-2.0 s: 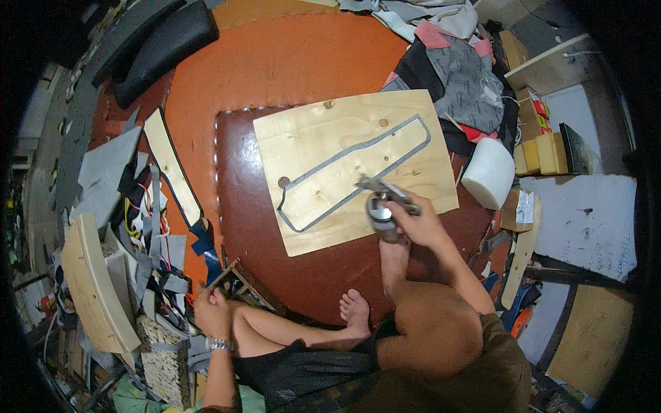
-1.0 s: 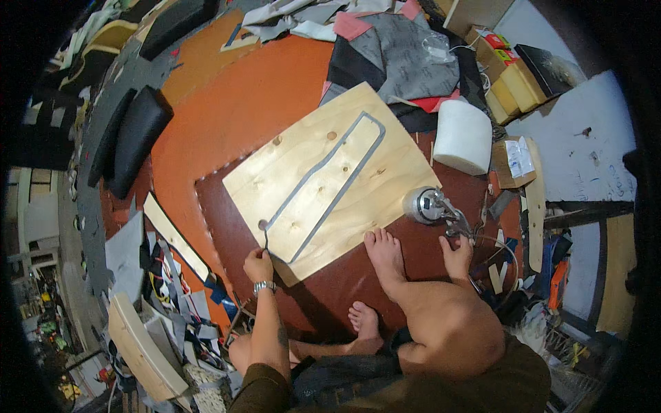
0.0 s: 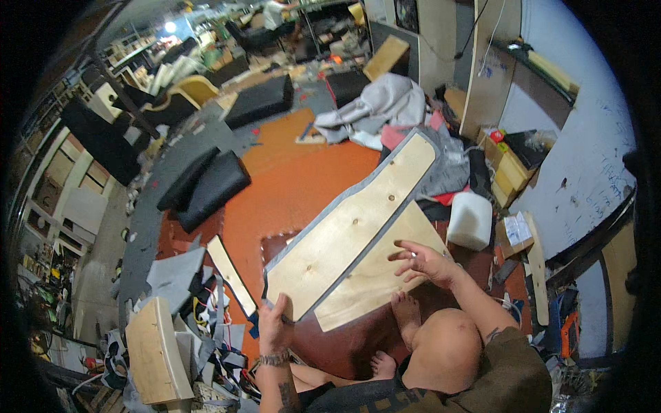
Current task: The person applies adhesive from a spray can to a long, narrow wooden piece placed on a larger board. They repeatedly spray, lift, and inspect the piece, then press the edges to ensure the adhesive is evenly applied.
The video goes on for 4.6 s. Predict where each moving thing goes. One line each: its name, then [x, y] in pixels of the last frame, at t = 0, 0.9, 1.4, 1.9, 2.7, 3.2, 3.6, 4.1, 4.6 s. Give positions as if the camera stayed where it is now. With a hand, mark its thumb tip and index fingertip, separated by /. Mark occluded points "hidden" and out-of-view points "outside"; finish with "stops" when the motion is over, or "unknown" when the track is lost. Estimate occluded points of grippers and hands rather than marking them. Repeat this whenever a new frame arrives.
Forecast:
long fabric-edged wooden panel: [346, 229] outside outside outside [197, 401] [175, 372] [184, 338] [223, 327] [180, 338]
left hand: [282, 296]/[287, 290] [160, 389]/[162, 364] [187, 395]/[183, 381] [183, 399]/[174, 381] [214, 380]/[200, 358] [192, 362]/[187, 341] [214, 352]/[222, 334] [253, 352]/[260, 337] [250, 368]/[246, 355]
right hand: [411, 261]/[395, 247] outside unknown

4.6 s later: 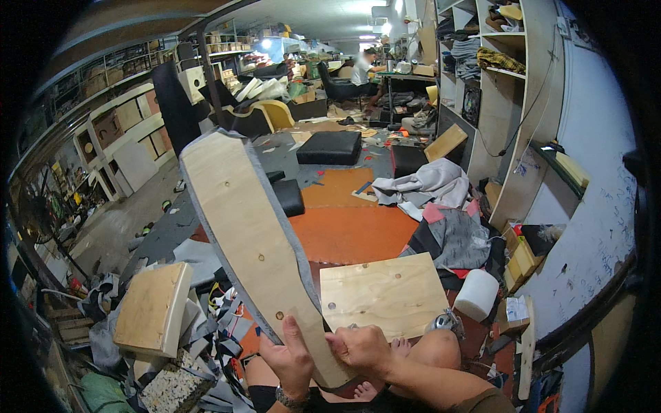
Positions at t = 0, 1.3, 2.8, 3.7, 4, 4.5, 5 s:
long fabric-edged wooden panel: [263, 263] [273, 241] [247, 260] [245, 265] [240, 253] [212, 259] [321, 270]
left hand: [290, 317]/[286, 311] [290, 330]/[293, 326] [264, 329]/[269, 323] [264, 327]/[273, 323] [271, 329]/[277, 324] [239, 299]/[245, 293] [326, 302]/[322, 295]
right hand: [324, 339]/[341, 345] [323, 347]/[332, 356] [320, 372]/[322, 374] [319, 370]/[328, 357] [324, 371]/[312, 350] [341, 356]/[327, 349] [350, 314]/[335, 313]

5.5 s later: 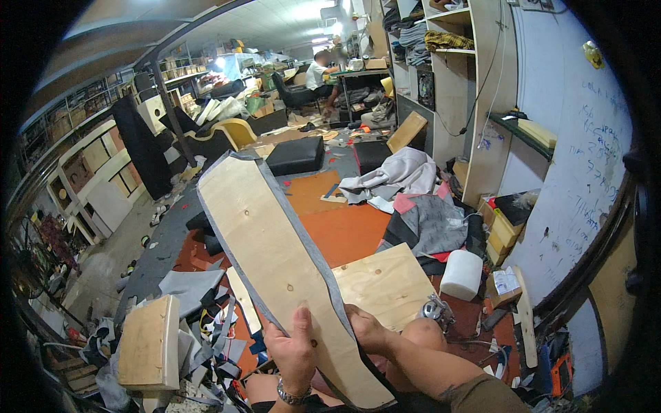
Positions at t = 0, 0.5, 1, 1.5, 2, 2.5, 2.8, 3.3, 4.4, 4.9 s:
long fabric-edged wooden panel: [289, 281] [270, 279] [245, 288] [247, 294] [265, 287] [255, 286] [254, 288] [239, 319] [246, 322] [267, 328]
left hand: [299, 309]/[298, 304] [283, 308]/[281, 305] [267, 314]/[267, 311] [237, 307]/[241, 297] [263, 309]/[265, 303] [251, 310]/[253, 302] [251, 309]/[253, 304] [194, 310]/[197, 305] [223, 312]/[215, 309] [221, 313]/[221, 307]
right hand: [330, 312]/[314, 312] [313, 316]/[331, 324] [309, 326]/[306, 333] [316, 316]/[310, 334] [328, 290]/[307, 314] [314, 321]/[324, 324] [316, 327]/[322, 330] [273, 323]/[281, 331] [273, 319]/[284, 325] [288, 295]/[278, 318]

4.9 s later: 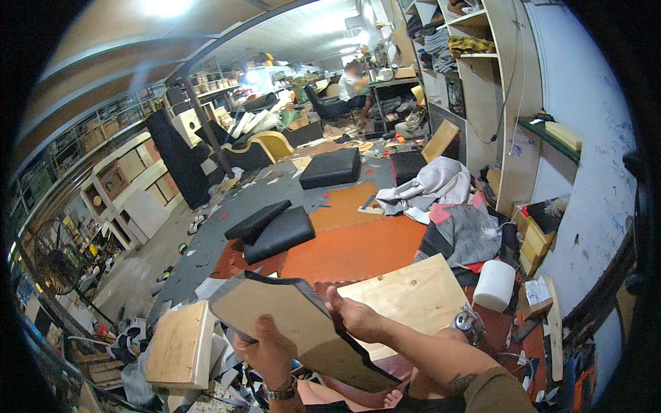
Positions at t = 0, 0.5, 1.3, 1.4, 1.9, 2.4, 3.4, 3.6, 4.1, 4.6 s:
long fabric-edged wooden panel: [302, 332] [313, 334] [306, 341] [305, 346] [334, 349] [333, 348] [315, 350] [325, 349] [345, 325] [386, 278]
left hand: [259, 317]/[259, 311] [275, 311]/[275, 306] [255, 323]/[250, 315] [250, 327]/[240, 318] [287, 329]/[286, 322] [289, 328]/[291, 322] [249, 324]/[267, 322] [270, 324]/[281, 320] [319, 327]/[321, 322] [355, 351]/[353, 332]
right hand: [323, 302]/[313, 324] [323, 312]/[337, 313] [321, 343]/[336, 329] [321, 348]/[332, 334] [329, 296]/[311, 327] [331, 300]/[317, 329] [314, 330]/[332, 330] [322, 315]/[329, 329] [356, 280]/[364, 299] [441, 217]/[436, 222]

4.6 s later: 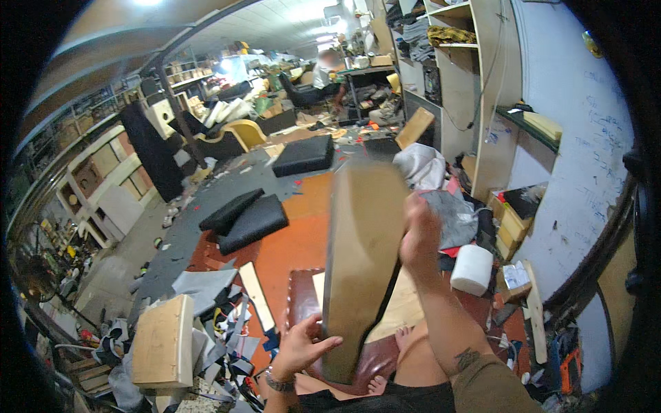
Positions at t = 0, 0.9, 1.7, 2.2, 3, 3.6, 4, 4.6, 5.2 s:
long fabric-edged wooden panel: [362, 263] [391, 284] [374, 304] stops
metal adhesive spray gun: [445, 306] [445, 306] [445, 306] [437, 297] [431, 283] [439, 293] [428, 283] [406, 292] [407, 289]
left hand: [335, 338]/[331, 319] [320, 322]/[326, 322] [280, 366]/[273, 361] [277, 366]/[271, 369] [272, 360]/[270, 373] [270, 357]/[268, 370] [273, 360]/[270, 373] [276, 357]/[269, 365] [275, 358]/[269, 367]
right hand: [417, 200]/[412, 205] [458, 244]/[449, 247] [461, 341]/[472, 312] [441, 300]/[441, 295] [431, 279]/[435, 276] [438, 286]/[441, 283] [427, 278]/[430, 275] [404, 293]/[408, 289] [404, 290]/[408, 285]

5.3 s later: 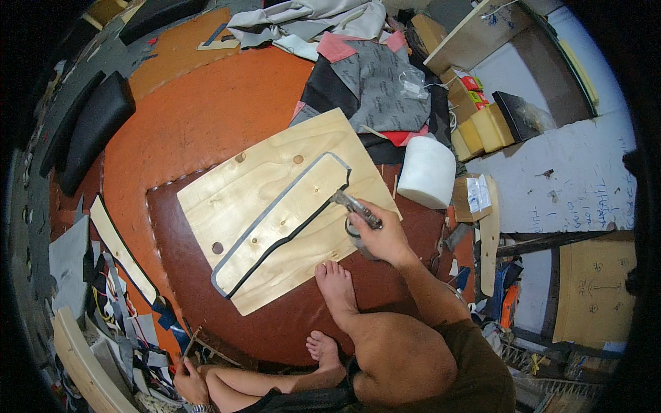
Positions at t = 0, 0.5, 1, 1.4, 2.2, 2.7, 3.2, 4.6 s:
long fabric-edged wooden panel: [280, 222] [280, 222] [281, 222] [278, 223] [280, 174] [300, 190] stops
metal adhesive spray gun: [357, 219] [393, 221] [387, 225] [392, 226] [390, 227] [379, 203] [359, 199] [324, 237]
left hand: [184, 356]/[185, 363] [188, 357]/[189, 365] [211, 285]/[217, 290] [211, 282]/[212, 279] [206, 262]/[204, 253] [190, 363]/[183, 362] [186, 360]/[190, 368] [188, 359]/[192, 366]
right hand: [352, 218]/[354, 203] [390, 210]/[393, 200] [399, 228]/[393, 224] [402, 234]/[397, 231] [400, 234]/[395, 230] [381, 199]/[383, 185] [355, 194]/[358, 180] [318, 245]/[316, 228]

